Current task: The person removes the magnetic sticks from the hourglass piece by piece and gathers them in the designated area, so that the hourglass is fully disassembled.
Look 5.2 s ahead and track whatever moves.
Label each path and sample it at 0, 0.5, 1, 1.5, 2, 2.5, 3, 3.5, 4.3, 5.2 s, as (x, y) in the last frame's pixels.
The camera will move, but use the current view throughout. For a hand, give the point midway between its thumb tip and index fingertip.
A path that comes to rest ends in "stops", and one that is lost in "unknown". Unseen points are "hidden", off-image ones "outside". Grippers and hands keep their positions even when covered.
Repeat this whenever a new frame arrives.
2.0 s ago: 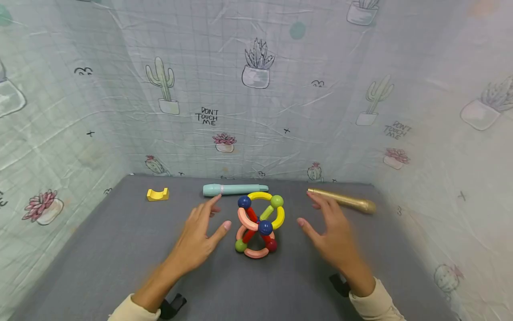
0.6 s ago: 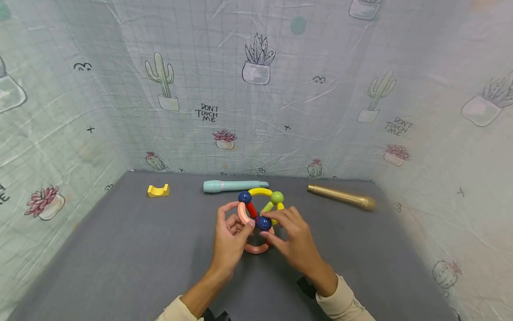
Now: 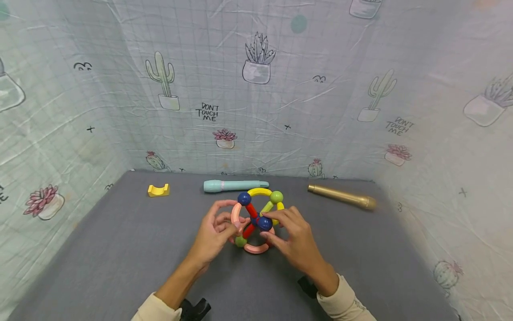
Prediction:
pink curved stick: (235, 215) (229, 215) (187, 222) (147, 234) (143, 240) (144, 242) stops
left hand: (237, 213) (230, 216) (188, 221) (148, 234) (144, 239) (185, 214) (243, 200) stops
right hand: (261, 228) (261, 227) (260, 226) (261, 227) (262, 227) (272, 196) (252, 193) stops

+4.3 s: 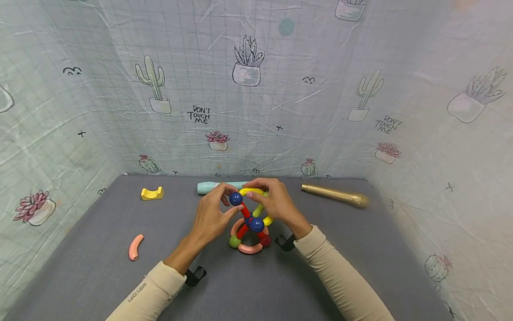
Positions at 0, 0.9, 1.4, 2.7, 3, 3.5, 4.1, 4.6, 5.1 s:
dark blue ball: (236, 199) (233, 201) (209, 189) (186, 199) stops
yellow curved stick: (252, 190) (252, 190) (252, 189) (252, 190) (252, 190) (252, 190) (253, 190) (252, 191) (233, 188)
left hand: (238, 200) (236, 201) (212, 189) (193, 192) (226, 191) (242, 190) (244, 190) (254, 192) (233, 188)
right hand: (243, 192) (244, 190) (244, 190) (244, 191) (244, 191) (245, 190) (259, 194) stops

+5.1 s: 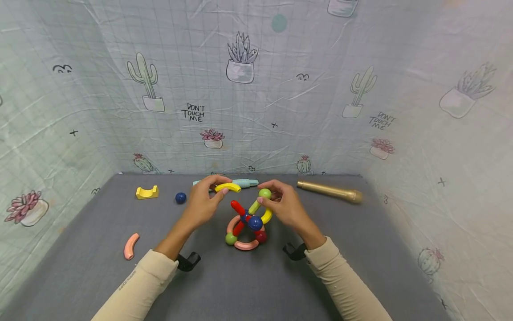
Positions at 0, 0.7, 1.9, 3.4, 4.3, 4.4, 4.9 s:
yellow curved stick: (228, 186) (177, 222) hidden (148, 257) stops
red straight stick: (238, 208) (238, 208) (238, 208) (238, 208) (246, 214) (246, 214) (254, 210)
green ball: (265, 193) (265, 193) (255, 187) (243, 191) (237, 191) stops
yellow curved stick: (267, 216) (267, 216) (267, 216) (260, 198) (256, 186) stops
left hand: (227, 186) (172, 227) (185, 228) (249, 226) (251, 213) stops
right hand: (256, 195) (256, 194) (252, 188) (249, 185) (243, 216) (242, 216) (252, 212)

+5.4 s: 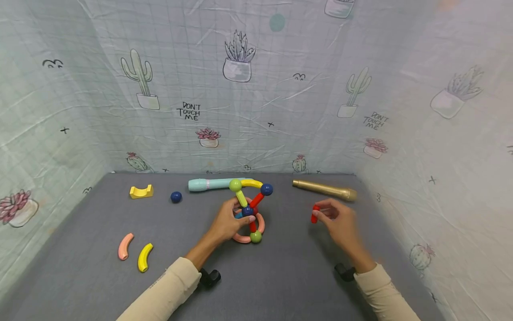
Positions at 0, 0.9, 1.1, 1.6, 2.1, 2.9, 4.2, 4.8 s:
magnetic stick-and-ball hourglass: (249, 218) (256, 220) (259, 221) stops
red straight stick: (315, 214) hidden hidden (350, 235) stops
green ball: (235, 185) (235, 185) (235, 185) (235, 185) (252, 195) (245, 193) (163, 200) (162, 201)
yellow curved stick: (252, 183) (252, 183) (252, 183) (262, 188) stops
dark blue ball: (266, 189) (266, 189) (266, 189) (279, 192) stops
left hand: (252, 211) (259, 214) (262, 216) (258, 213) (249, 194) (242, 192) (159, 201) (192, 187)
right hand: (313, 210) (332, 214) (301, 201) (259, 187) stops

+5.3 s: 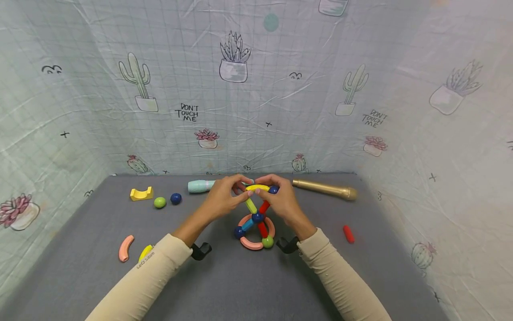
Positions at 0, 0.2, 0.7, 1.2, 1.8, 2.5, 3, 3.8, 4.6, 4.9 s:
yellow curved stick: (257, 187) (257, 187) (256, 187) (231, 185) (175, 236) (160, 254) stops
dark blue ball: (273, 190) (273, 190) (274, 192) (275, 192) (274, 192) (272, 191) (272, 191) (264, 185) (194, 194) (190, 197)
left hand: (250, 189) (253, 190) (253, 187) (225, 182) (175, 228) (174, 230) (250, 192) (264, 188) (194, 195) (189, 199)
right hand: (253, 187) (255, 187) (264, 192) (265, 192) (269, 194) (267, 198) (264, 198) stops

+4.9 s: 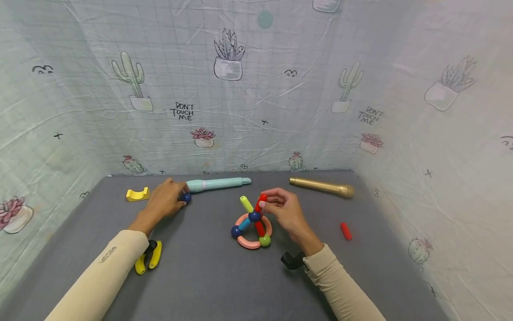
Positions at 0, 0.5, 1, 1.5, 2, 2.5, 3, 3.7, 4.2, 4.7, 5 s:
red straight stick: (261, 202) (259, 202) (260, 201) (282, 198) (323, 213) (326, 219) stops
light green straight stick: (246, 204) (246, 204) (246, 204) (246, 204) (246, 204) (246, 204) (246, 204) (270, 203) (310, 216) (313, 218) (315, 219)
left hand: (185, 198) (205, 199) (251, 212) (255, 214) (255, 214) (257, 213) (254, 214) (254, 216) stops
right hand: (259, 199) (256, 202) (255, 203) (280, 200) (322, 215) (317, 213) (257, 204) (270, 197) (307, 210) (295, 209) (262, 216)

